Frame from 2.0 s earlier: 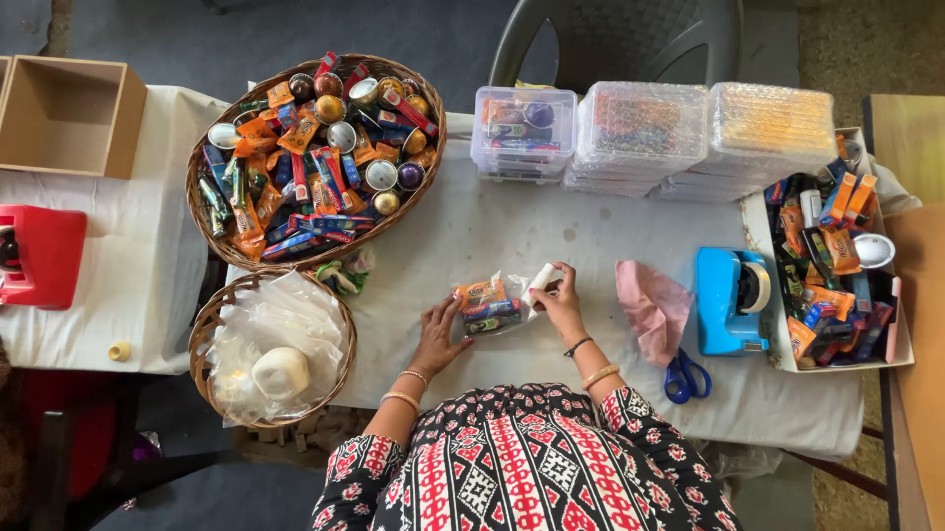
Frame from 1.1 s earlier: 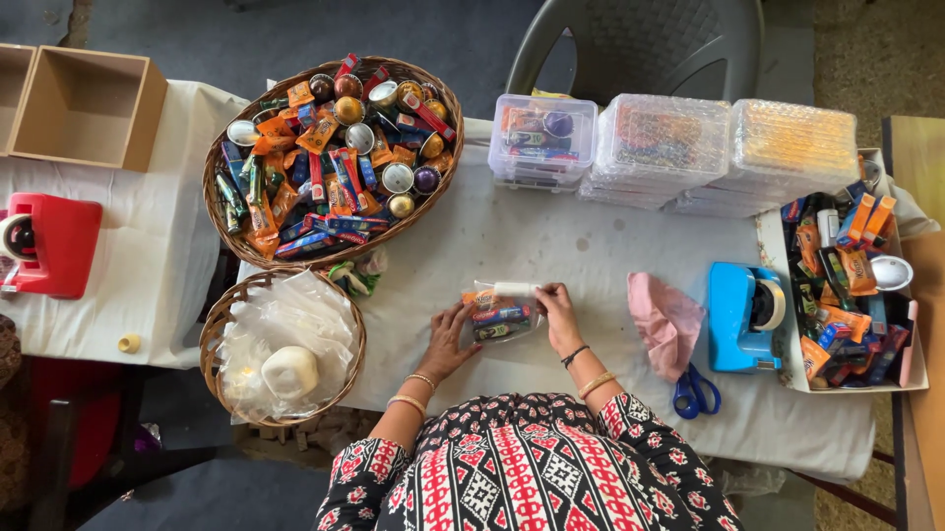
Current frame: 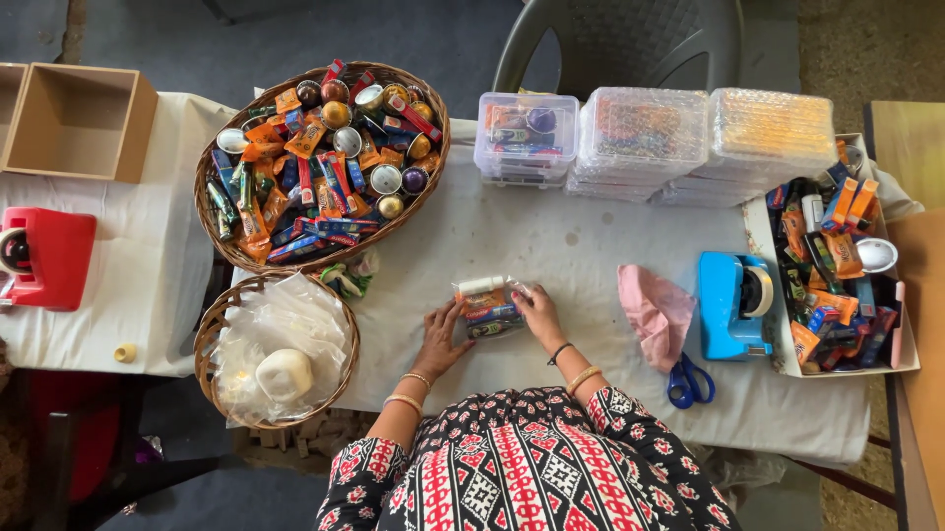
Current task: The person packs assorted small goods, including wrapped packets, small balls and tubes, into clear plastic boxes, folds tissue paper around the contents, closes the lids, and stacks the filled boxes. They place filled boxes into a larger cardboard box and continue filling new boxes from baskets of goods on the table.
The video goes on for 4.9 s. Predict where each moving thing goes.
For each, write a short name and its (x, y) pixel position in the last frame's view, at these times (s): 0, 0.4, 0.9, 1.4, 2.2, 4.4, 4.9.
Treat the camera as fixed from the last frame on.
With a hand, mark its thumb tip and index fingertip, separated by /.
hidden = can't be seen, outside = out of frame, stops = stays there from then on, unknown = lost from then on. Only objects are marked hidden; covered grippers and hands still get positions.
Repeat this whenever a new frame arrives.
left hand: (472, 345)/(462, 298) (476, 337)/(462, 299) (510, 335)/(509, 299) (492, 391)/(501, 359) (464, 412)/(466, 373) unknown
right hand: (512, 293)/(514, 291) (537, 315)/(548, 297) (577, 397)/(590, 381) (573, 403)/(587, 383) (588, 394)/(593, 381) outside outside

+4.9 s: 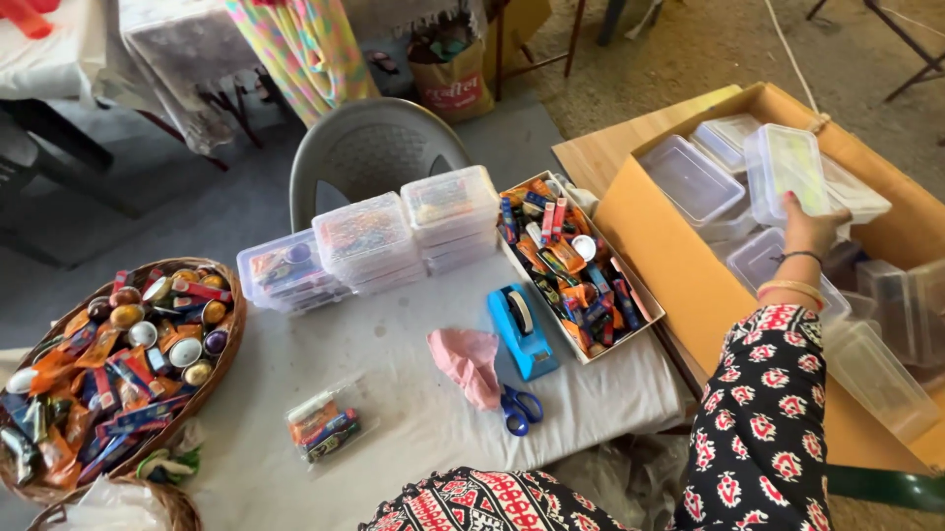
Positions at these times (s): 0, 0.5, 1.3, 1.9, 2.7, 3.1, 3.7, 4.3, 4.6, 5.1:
clear plastic box with hinged lid: (787, 174) (780, 161) (405, 364) (333, 436) (314, 431) (317, 433) (313, 423) (309, 419) (328, 430) (328, 420)
pink cloth: (467, 363) (467, 363) (467, 363) (465, 355) (320, 405) (288, 394) (352, 365) (334, 381) (348, 379) (360, 377)
right hand: (786, 198)/(846, 203) (777, 204)/(834, 185) (448, 397)/(448, 371) (467, 361)/(468, 350) (316, 418)/(321, 386) (283, 462)/(284, 399) (361, 357)/(341, 358) (329, 382)/(318, 371) (344, 402)/(337, 393) (349, 392)/(358, 365)

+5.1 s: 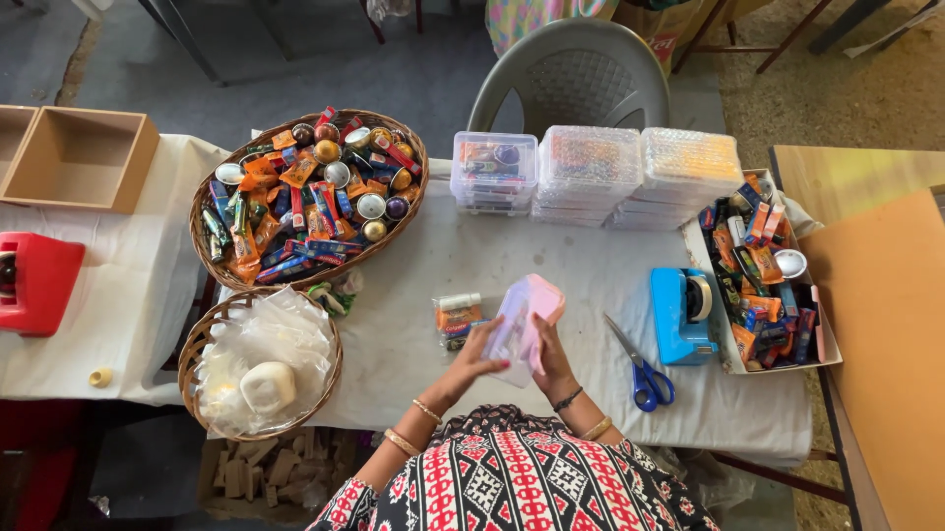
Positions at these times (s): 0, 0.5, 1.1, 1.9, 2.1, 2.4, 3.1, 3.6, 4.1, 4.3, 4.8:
clear plastic box with hinged lid: (517, 332) (496, 321) (510, 324) (502, 332) (500, 313) (493, 304) (490, 299) (493, 309) (500, 308) (505, 321) (478, 305)
pink cloth: (542, 304) (546, 317) (483, 302) (521, 289) (480, 332) (529, 307) (532, 307) (526, 323) (492, 365) (482, 366) (512, 362)
left hand: (508, 365)/(499, 315) (461, 325)/(475, 311) (474, 327)/(496, 328) (460, 325)/(490, 315) (454, 321)/(479, 306) (441, 314)/(475, 292) (432, 313)/(472, 288) (431, 316)/(470, 298) (456, 309)/(462, 291) (473, 319)/(464, 301) (442, 315)/(437, 301)
right hand: (538, 314)/(537, 291) (566, 315)/(543, 297) (484, 326)/(484, 302) (528, 310)/(524, 293) (500, 345)/(493, 332) (531, 333)/(526, 317) (547, 319)/(536, 301) (537, 337)/(532, 331) (500, 382)/(496, 372) (485, 392)/(489, 379) (529, 355)/(518, 352)

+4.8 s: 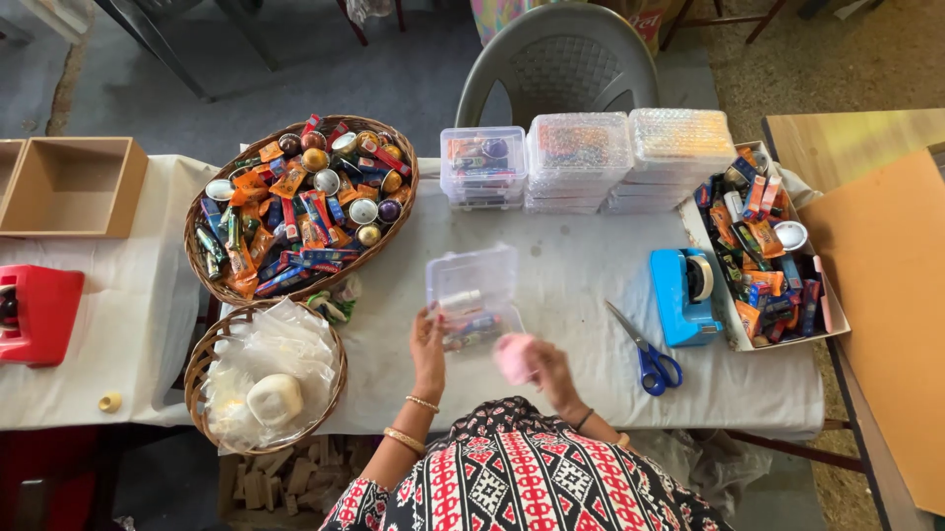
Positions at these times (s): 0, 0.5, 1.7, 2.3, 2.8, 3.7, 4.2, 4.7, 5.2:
small white tube: (461, 298) (461, 298) (461, 298) (463, 292) hidden hidden hidden hidden (522, 253)
clear pouch of colourful packets: (470, 322) (470, 322) (490, 302) (483, 288) (478, 285) (532, 247) (546, 255) stops
clear plastic box with hinged lid: (477, 302) (462, 304) (543, 278) (546, 272) (547, 276) (522, 277) (525, 270) (525, 268) (526, 262)
pink cloth: (514, 357) (527, 350) (623, 326) stops
left hand: (441, 315)/(436, 301) (423, 318)/(419, 304) (451, 344)/(441, 328) (453, 315)/(445, 295) (490, 300)/(484, 291) (538, 263)/(535, 265) (555, 265)/(549, 262) (551, 264)/(553, 249) (514, 297)/(513, 265)
right hand: (530, 349)/(520, 347) (529, 353)/(528, 347) (577, 301)/(583, 283) (574, 304)/(587, 278) (578, 308)/(592, 284) (558, 308)/(565, 283) (563, 310)/(565, 283) (556, 302)/(567, 285) (560, 296)/(561, 261)

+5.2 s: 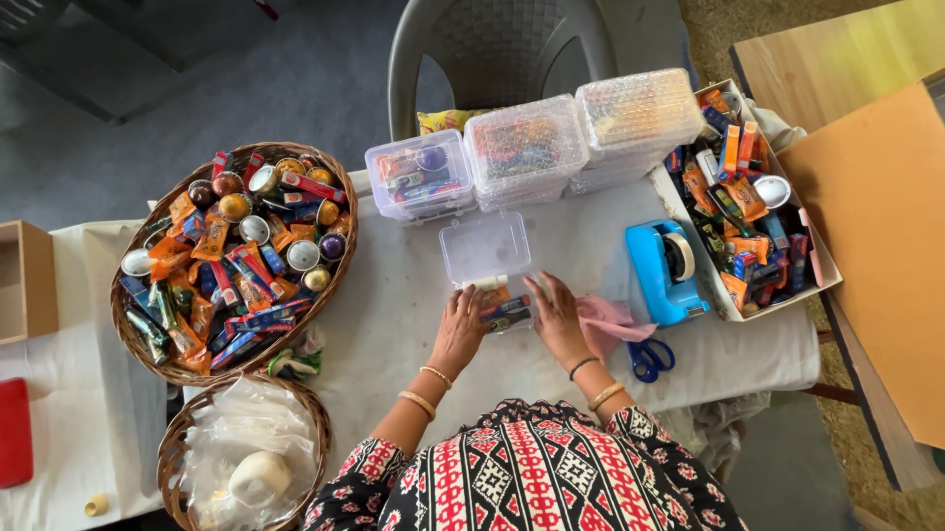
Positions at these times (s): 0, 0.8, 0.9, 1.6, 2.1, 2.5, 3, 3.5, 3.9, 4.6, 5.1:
clear plastic box with hinged lid: (493, 283) (493, 285) (493, 285) (494, 287) (495, 291) (495, 292) (496, 293) (494, 292) (495, 291) (500, 308) (498, 310)
left hand: (488, 323)/(480, 290) (489, 334)/(480, 288) (489, 334)/(481, 289) (490, 335)/(480, 286) (488, 335)/(478, 286) (488, 336)/(477, 288) (518, 346)/(514, 304) (489, 317)/(485, 296) (453, 263)/(440, 250) (478, 353)/(479, 319) (480, 361)/(480, 328)
right hand: (536, 312)/(530, 278) (527, 311)/(517, 282) (527, 309)/(517, 283) (525, 301)/(514, 278) (541, 303)/(526, 289) (534, 314)/(521, 295) (526, 312)/(525, 294) (527, 309)/(519, 283) (529, 299)/(521, 282) (553, 301)/(550, 294) (533, 327)/(542, 300)

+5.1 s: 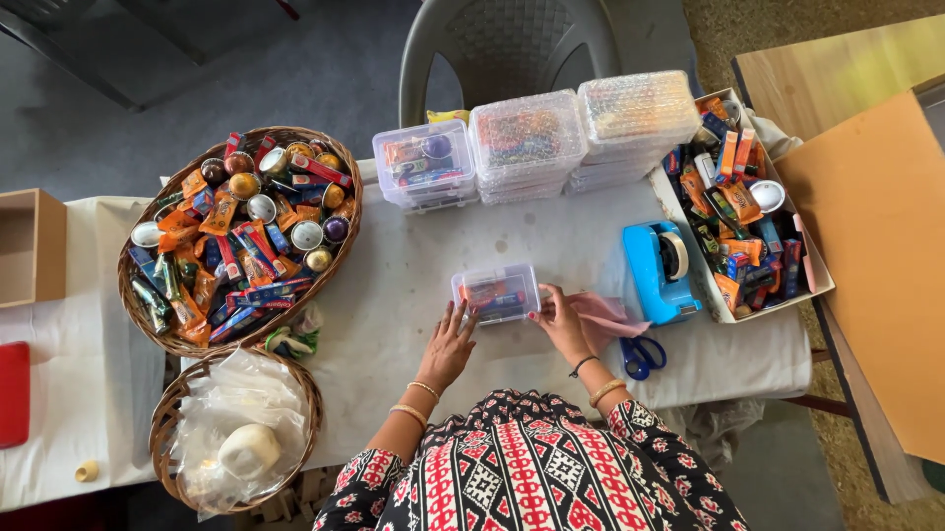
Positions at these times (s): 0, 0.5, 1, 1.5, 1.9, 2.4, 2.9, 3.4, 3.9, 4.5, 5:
clear pouch of colourful packets: (495, 298) (493, 298) (497, 301) (482, 298) (409, 215) (420, 146) stops
clear plastic box with hinged lid: (495, 295) (494, 295) (497, 298) (485, 295) (411, 211) (423, 145) stops
left hand: (474, 344)/(476, 311) (479, 335)/(477, 309) (479, 333)/(479, 311) (450, 319)/(443, 300) (376, 250)/(366, 234) (385, 172)/(381, 162) (384, 170)/(380, 158) (390, 171)/(382, 161) (397, 175)/(381, 163) (411, 237)/(387, 223) (442, 417)/(433, 383)
right hand: (528, 314)/(537, 288) (525, 323)/(528, 293) (536, 321)/(532, 292) (532, 317)/(534, 297) (566, 327)/(567, 303) stops

